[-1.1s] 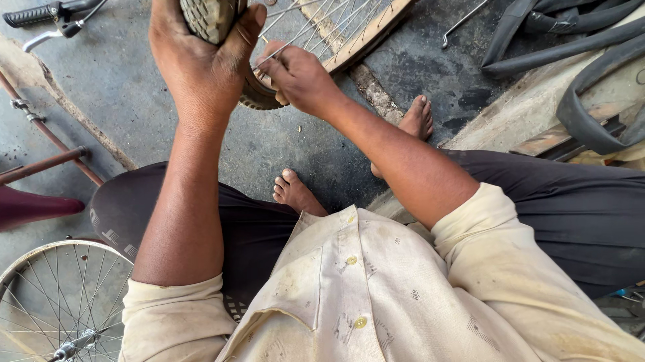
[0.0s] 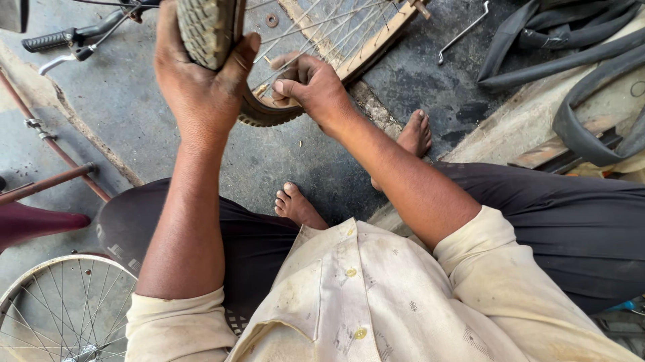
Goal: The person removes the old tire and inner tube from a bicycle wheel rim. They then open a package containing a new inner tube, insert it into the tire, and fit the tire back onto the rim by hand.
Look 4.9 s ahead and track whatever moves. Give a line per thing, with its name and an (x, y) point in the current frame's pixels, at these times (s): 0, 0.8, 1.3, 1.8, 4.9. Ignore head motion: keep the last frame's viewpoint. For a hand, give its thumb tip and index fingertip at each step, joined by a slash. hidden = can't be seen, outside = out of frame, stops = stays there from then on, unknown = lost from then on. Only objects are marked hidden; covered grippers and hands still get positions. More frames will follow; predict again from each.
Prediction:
spoked bicycle wheel with knobby tire: (292, 45) (290, 31) (292, 10) outside (530, 5)
left hand: (260, 36)/(209, 9) (251, 53)/(215, 30) (239, 63)/(211, 43) (244, 49)/(209, 32) outside
right hand: (278, 84)/(276, 69) (262, 77)/(265, 75) (258, 81)/(265, 91) (250, 78)/(260, 89) outside

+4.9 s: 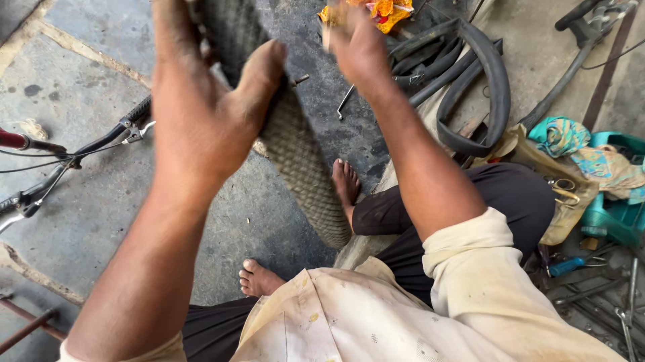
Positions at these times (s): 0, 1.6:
spoked bicycle wheel with knobby tire: (277, 111) (174, 115)
left hand: (271, 64)/outside (131, 105)/(85, 105)
right hand: (326, 40)/(328, 19) (346, 97)/(342, 94)

